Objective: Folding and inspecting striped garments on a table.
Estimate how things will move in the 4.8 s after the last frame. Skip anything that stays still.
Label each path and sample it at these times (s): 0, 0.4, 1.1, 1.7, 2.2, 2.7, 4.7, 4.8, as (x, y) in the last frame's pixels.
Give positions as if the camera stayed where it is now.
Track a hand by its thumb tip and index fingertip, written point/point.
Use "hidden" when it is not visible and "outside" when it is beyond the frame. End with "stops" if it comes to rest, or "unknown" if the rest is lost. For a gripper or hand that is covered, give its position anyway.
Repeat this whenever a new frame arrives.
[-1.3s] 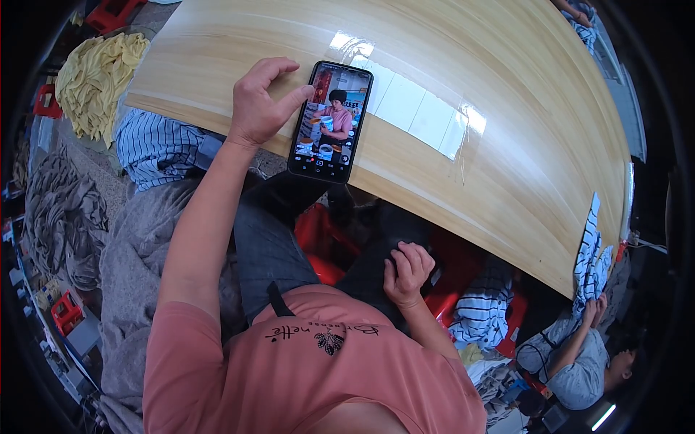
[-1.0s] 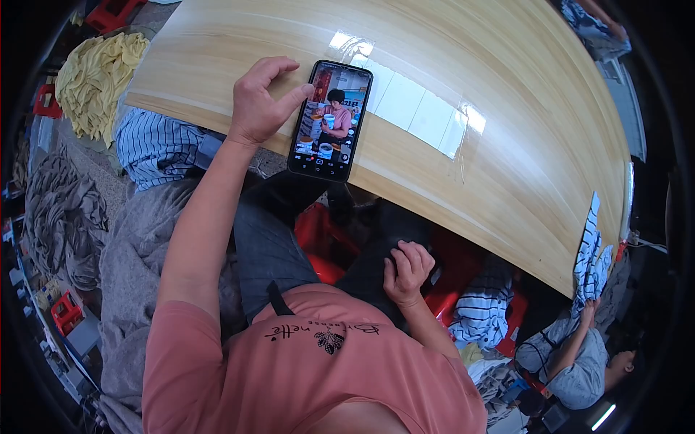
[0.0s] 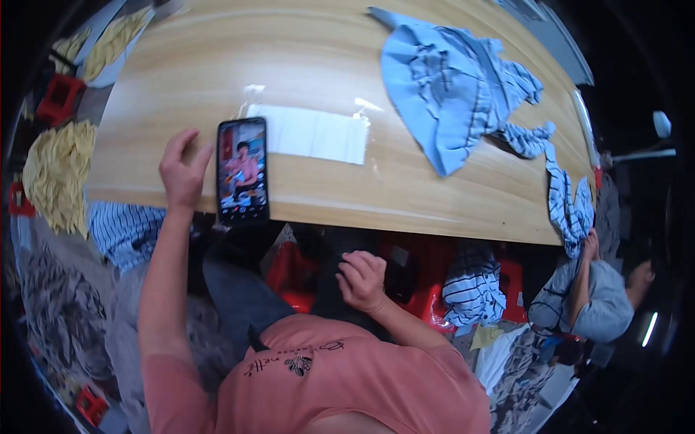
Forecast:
light blue striped collared shirt: (462, 92) (476, 90) (465, 192) (433, 321) (404, 269) (349, 335) (306, 361) (307, 370)
left hand: (212, 147)/(200, 133) (432, 166)/(441, 147) (366, 316)/(367, 308) (438, 271)/(446, 240) (400, 278)/(405, 244) (308, 369)/(315, 349) (355, 381)/(348, 369) (342, 374)/(334, 365)
right hand: (342, 275)/(343, 266) (346, 277)/(348, 268) (429, 207)/(463, 189) (366, 423)/(364, 420) (357, 289)/(345, 290) (456, 253)/(445, 246) (270, 339)/(250, 299) (261, 348)/(243, 304)

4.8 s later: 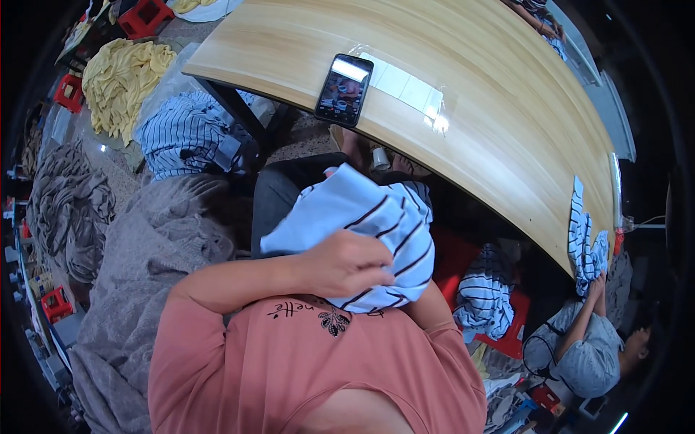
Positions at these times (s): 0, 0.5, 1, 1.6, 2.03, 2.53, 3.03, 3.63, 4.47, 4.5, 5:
light blue striped collared shirt: (369, 222) (370, 239) (310, 252) (342, 237) (355, 209) (336, 224) (343, 217) (344, 208) stops
left hand: (381, 275)/(375, 262) (332, 201)/(320, 202) (134, 192)/(144, 188) (275, 208)/(268, 197) (231, 218)/(238, 221) (307, 235)/(308, 230) (318, 214)/(324, 209) (318, 199)/(320, 198) (314, 212)/(317, 212) (315, 211)/(318, 210) (329, 215)/(327, 214)
right hand: (311, 223)/(309, 181) (331, 235)/(337, 202) (495, 302)/(490, 298) (440, 233)/(438, 226) (493, 220)/(499, 211) (360, 243)/(362, 235) (314, 252)/(311, 241) (318, 229)/(313, 218) (327, 230)/(323, 223) (327, 230)/(325, 224) (330, 235)/(326, 228)

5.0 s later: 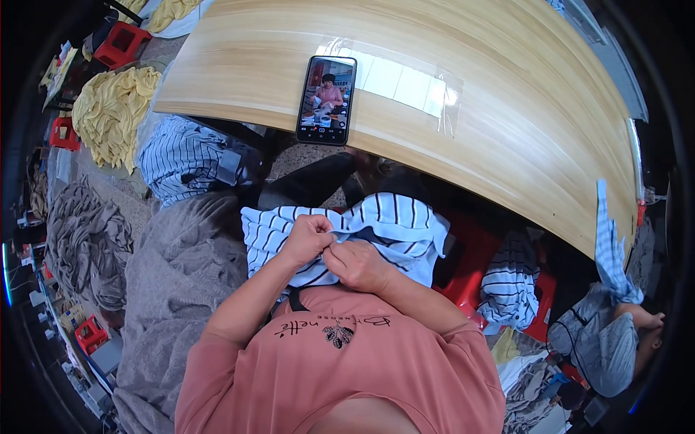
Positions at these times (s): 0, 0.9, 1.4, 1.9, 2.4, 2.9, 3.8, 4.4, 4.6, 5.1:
light blue striped collared shirt: (347, 230) (346, 222) (341, 231) (338, 229) (335, 229) (336, 239) (339, 241) (344, 239) (348, 238) (354, 231)
left hand: (334, 237)/(332, 236) (321, 229)/(322, 231) (322, 226)/(322, 225) (319, 225)/(321, 224) (309, 221)/(308, 222) (299, 216)/(297, 217) (308, 235)/(305, 234) (332, 218)/(332, 221) (342, 228)/(342, 228) (353, 237)/(354, 235)
right hand: (336, 263)/(331, 256) (331, 237)/(326, 229) (337, 232)/(332, 225) (334, 229)/(331, 221) (351, 232)/(346, 219) (337, 247)/(333, 228) (360, 259)/(350, 244) (358, 258)/(350, 251) stops

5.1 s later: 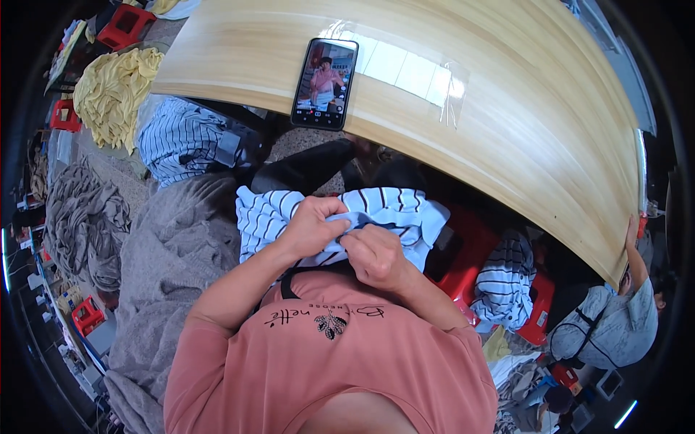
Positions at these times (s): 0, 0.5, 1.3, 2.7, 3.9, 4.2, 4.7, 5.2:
light blue striped collared shirt: (347, 219) (345, 221) (338, 223) (365, 230) (349, 233) (347, 233) (348, 232) (344, 226)
left hand: (346, 225)/(348, 223) (342, 230)/(345, 230) (331, 224)/(331, 224) (364, 215)/(365, 215) (361, 234)/(363, 235) (354, 226)/(356, 231) (350, 226)/(352, 225) (351, 231)/(355, 231)
right hand: (354, 249)/(347, 242) (351, 248)/(345, 239) (346, 230)/(343, 222) (386, 245)/(384, 238) (375, 245)/(371, 236) (373, 244)/(366, 235) (366, 235)/(362, 230) (366, 239)/(364, 233)

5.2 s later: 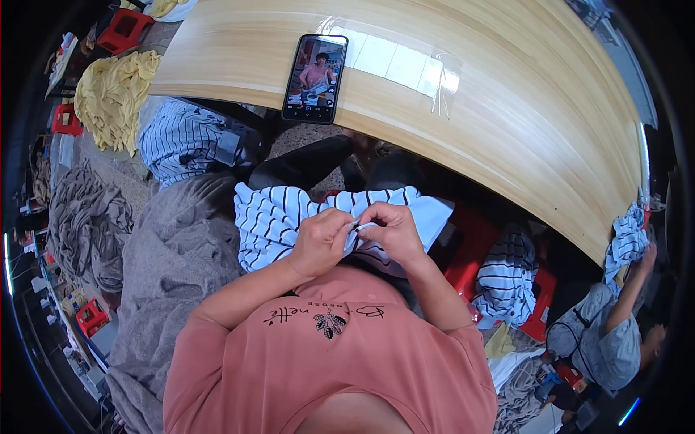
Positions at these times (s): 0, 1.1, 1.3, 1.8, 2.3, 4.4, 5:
light blue striped collared shirt: (339, 219) (373, 229) (380, 232) (411, 224) (417, 234) (388, 232) (392, 221)
left hand: (347, 225)/(350, 224) (379, 212)/(380, 204) (391, 218)/(391, 216) (391, 216)/(384, 212) (375, 222)/(381, 225) (375, 233)/(373, 230) (396, 239)/(406, 226)
right hand: (361, 232)/(360, 226) (401, 241)/(397, 238) (401, 245)/(401, 233) (386, 261)/(390, 249) (378, 252)/(385, 252) (412, 252)/(413, 245) (406, 258)/(412, 251)

